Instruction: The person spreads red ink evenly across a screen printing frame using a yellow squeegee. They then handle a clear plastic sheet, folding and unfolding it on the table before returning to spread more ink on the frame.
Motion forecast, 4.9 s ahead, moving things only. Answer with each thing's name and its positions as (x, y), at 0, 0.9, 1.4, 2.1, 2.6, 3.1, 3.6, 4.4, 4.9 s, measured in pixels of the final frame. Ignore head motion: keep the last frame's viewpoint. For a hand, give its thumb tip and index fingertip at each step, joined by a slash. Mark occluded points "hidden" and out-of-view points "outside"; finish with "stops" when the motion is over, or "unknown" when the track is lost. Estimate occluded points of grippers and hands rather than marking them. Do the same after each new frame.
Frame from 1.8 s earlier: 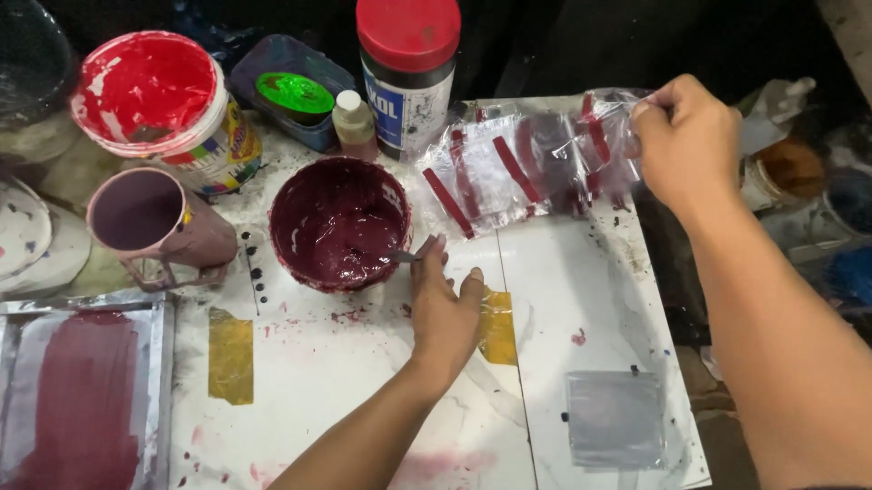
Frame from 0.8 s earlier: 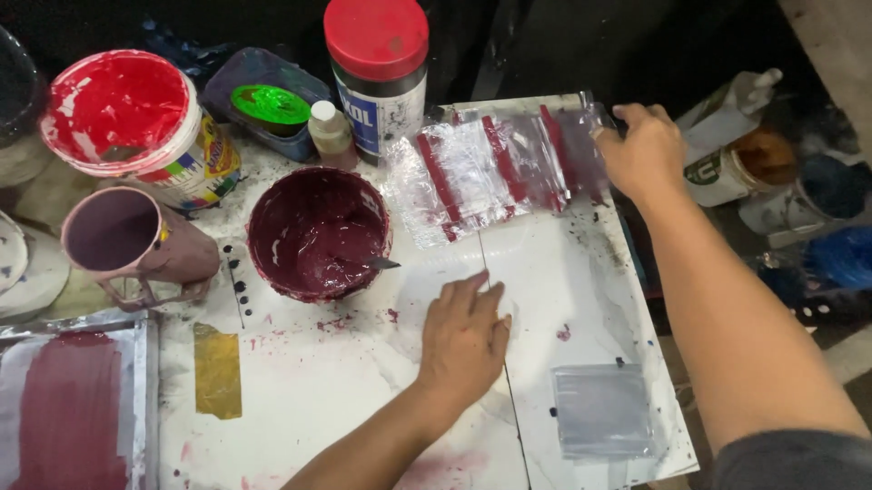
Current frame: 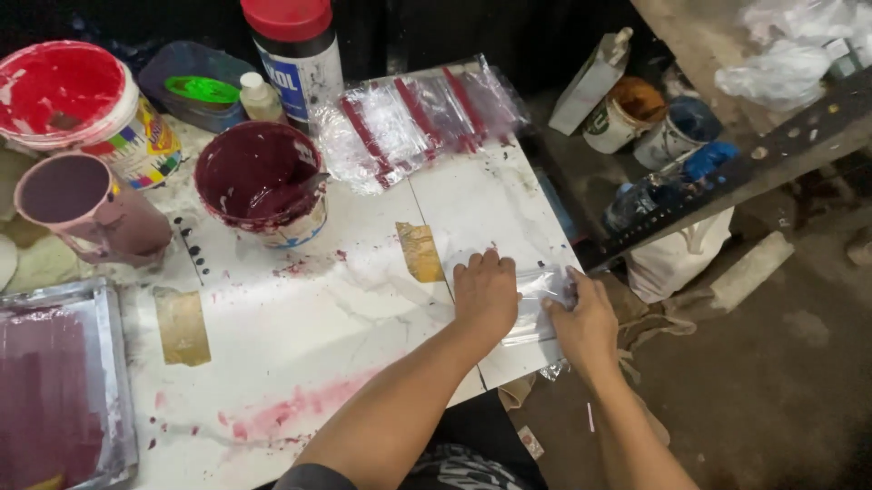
stack of clear plastic bags: (535, 302) (360, 368) (348, 382) (353, 363) (372, 357) (333, 340) (357, 336) (377, 352) (377, 348)
pink and white paper label: hidden hidden hidden (363, 364) (414, 330) (456, 413) (548, 243) (535, 249) (535, 249)
left hand: (513, 292)/(505, 278) (338, 370)/(343, 348) (280, 370)/(317, 344) (343, 371)/(352, 350) (354, 361)/(365, 345) (331, 348)/(305, 371) (346, 349)/(356, 333) (342, 351)/(362, 339) (349, 355)/(347, 351)
right hand: (548, 302)/(570, 272) (442, 359)/(430, 327) (397, 374)/(391, 376) (404, 351)/(429, 292) (439, 331)/(441, 323) (474, 382)/(468, 393) (548, 267)/(579, 250) (418, 330)/(423, 327) (419, 332)/(428, 332)

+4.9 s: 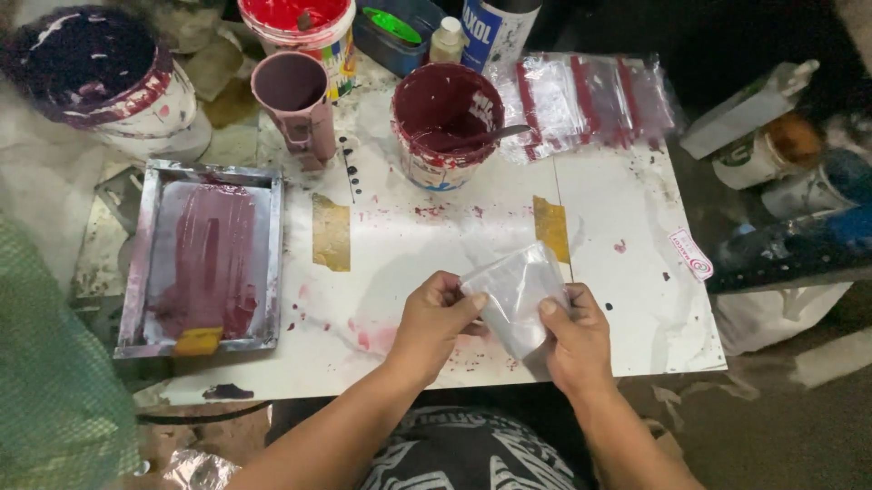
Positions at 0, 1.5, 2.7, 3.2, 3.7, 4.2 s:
stack of clear plastic bags: (518, 299) (518, 310) (511, 298) (501, 282) (503, 291) (517, 307)
clear plastic wrapper: hidden hidden (522, 328) (575, 308) (601, 326) (578, 335)
left hand: (485, 299)/(478, 295) (506, 308)/(506, 280) (513, 295)/(512, 290) (476, 277)/(476, 268) (484, 278)/(483, 264) (502, 300)/(503, 274)
right hand: (544, 299)/(552, 302) (560, 338)/(538, 327) (531, 310)/(526, 312) (596, 289)/(609, 265) (604, 285)/(597, 261) (550, 300)/(558, 265)

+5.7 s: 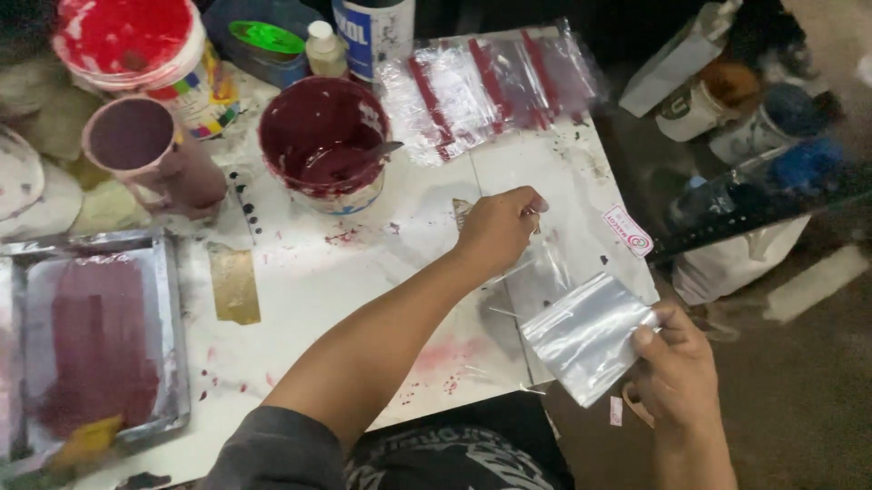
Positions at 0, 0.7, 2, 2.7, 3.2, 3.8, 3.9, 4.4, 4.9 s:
stack of clear plastic bags: (589, 336) (582, 325) (710, 316) (664, 322) (627, 318) (569, 295) (562, 290) (528, 298) (536, 286)
clear plastic wrapper: (534, 279) (616, 171) (604, 227) (591, 244) (628, 209) (596, 211) stops
left hand: (526, 215)/(542, 216) (552, 192)/(567, 166) (601, 333)/(609, 327) (518, 198)/(514, 194) (554, 196)/(553, 157) (548, 286)/(527, 273) (527, 264)/(519, 274) (508, 258)/(532, 269) (541, 313)/(539, 278)
right hand: (643, 330)/(648, 329) (633, 316)/(635, 310) (773, 316)/(774, 311) (721, 319)/(725, 317) (675, 310)/(685, 310) (602, 309)/(614, 310) (583, 319)/(590, 317) (556, 335)/(549, 329) (559, 330)/(564, 327)

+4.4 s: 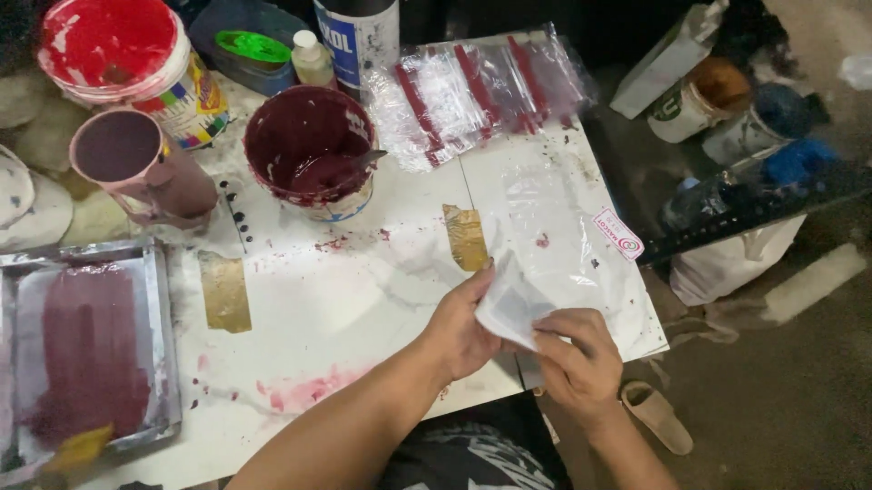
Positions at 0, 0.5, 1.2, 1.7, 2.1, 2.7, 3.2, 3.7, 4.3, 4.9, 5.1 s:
stack of clear plastic bags: (515, 305) (522, 293) (533, 275) (537, 286) (525, 299) (528, 291) (502, 253) (522, 249) (476, 217) (497, 234) (492, 224)
left hand: (494, 265)/(519, 276) (527, 320)/(526, 284) (484, 270)/(485, 254) (499, 286)/(494, 263) (532, 303)/(513, 194) (520, 232)/(489, 249) (479, 165)/(472, 171) (494, 177)/(489, 183) (428, 145)/(409, 175) (450, 152)/(426, 180) (447, 156)/(443, 171)
right hand: (541, 342)/(535, 336) (545, 336)/(550, 334) (578, 295)/(579, 280) (581, 289)/(561, 250) (541, 308)/(519, 289) (555, 296)/(521, 266) (533, 319)/(538, 254) (525, 328)/(583, 249) (499, 335)/(530, 355) (589, 344)/(566, 235) (470, 338)/(481, 288)

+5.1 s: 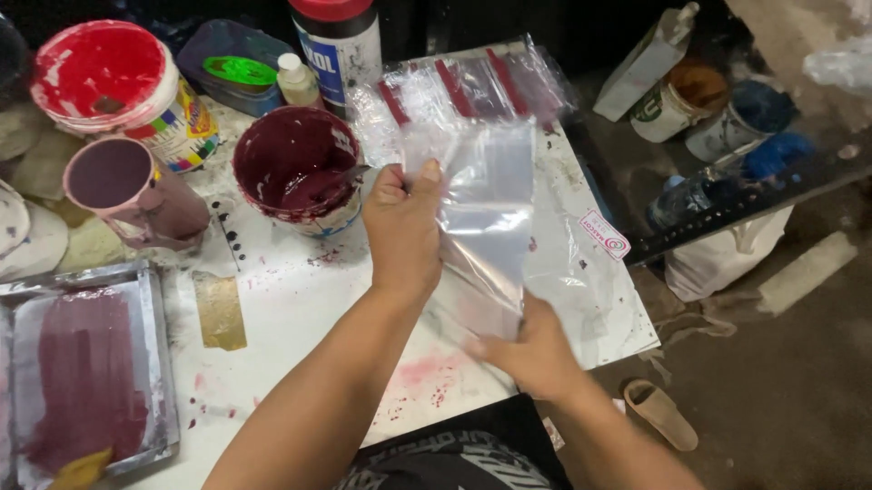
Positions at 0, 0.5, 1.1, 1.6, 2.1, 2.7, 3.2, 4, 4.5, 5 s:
stack of clear plastic bags: (480, 231) (510, 263) (546, 263) (547, 266) (545, 257) (539, 263) stops
left hand: (430, 169)/(427, 184) (460, 168)/(446, 197) (501, 171)/(494, 188) (523, 186)/(493, 143) (576, 330)/(555, 273) (555, 355)/(555, 308) (550, 306)/(542, 289) (541, 309)/(533, 326) (573, 339)/(550, 322) (550, 310)/(545, 309)
right hand: (462, 345)/(472, 295) (538, 327)/(555, 344) (588, 311)/(586, 317) (589, 310)/(593, 292) (594, 306)/(602, 291) (602, 324)/(610, 309) (615, 317)/(619, 302) (617, 320)/(615, 305) (571, 337)/(569, 327) (591, 338)/(591, 320)

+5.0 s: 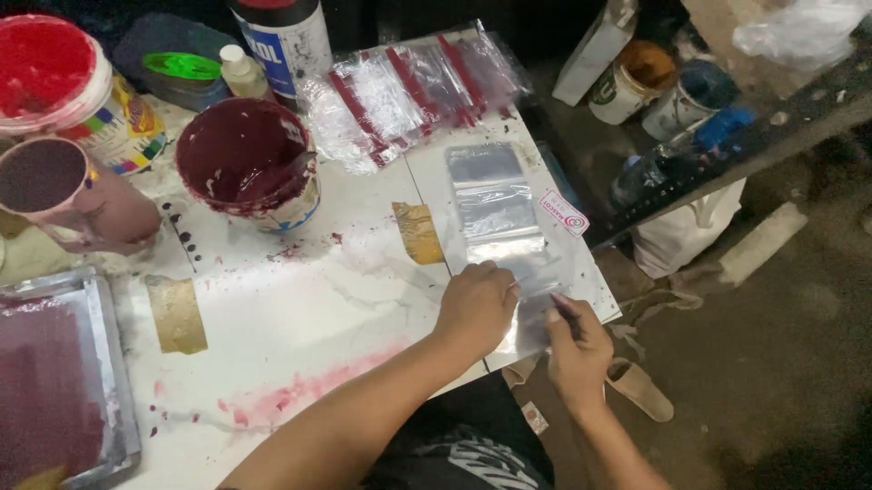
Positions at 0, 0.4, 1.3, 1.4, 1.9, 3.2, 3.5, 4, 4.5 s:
single clear plastic sheet: hidden hidden (505, 262) (506, 256) (501, 227) (344, 322) (346, 339) (331, 339) (325, 340)
left hand: (512, 287)/(509, 287) (514, 298)/(508, 304) (507, 289)/(506, 293) (503, 273)/(505, 277) (469, 193)/(471, 192) (202, 385)/(237, 358) (223, 386)/(229, 354) (203, 382)/(193, 346) (197, 382)/(191, 344)
right hand: (554, 312)/(553, 294) (552, 308)/(555, 290) (553, 315)/(549, 302) (529, 324)/(525, 309) (528, 319)/(524, 298) (474, 288)/(492, 276) (472, 309)/(473, 274) (458, 312)/(454, 296) (447, 315)/(442, 299)

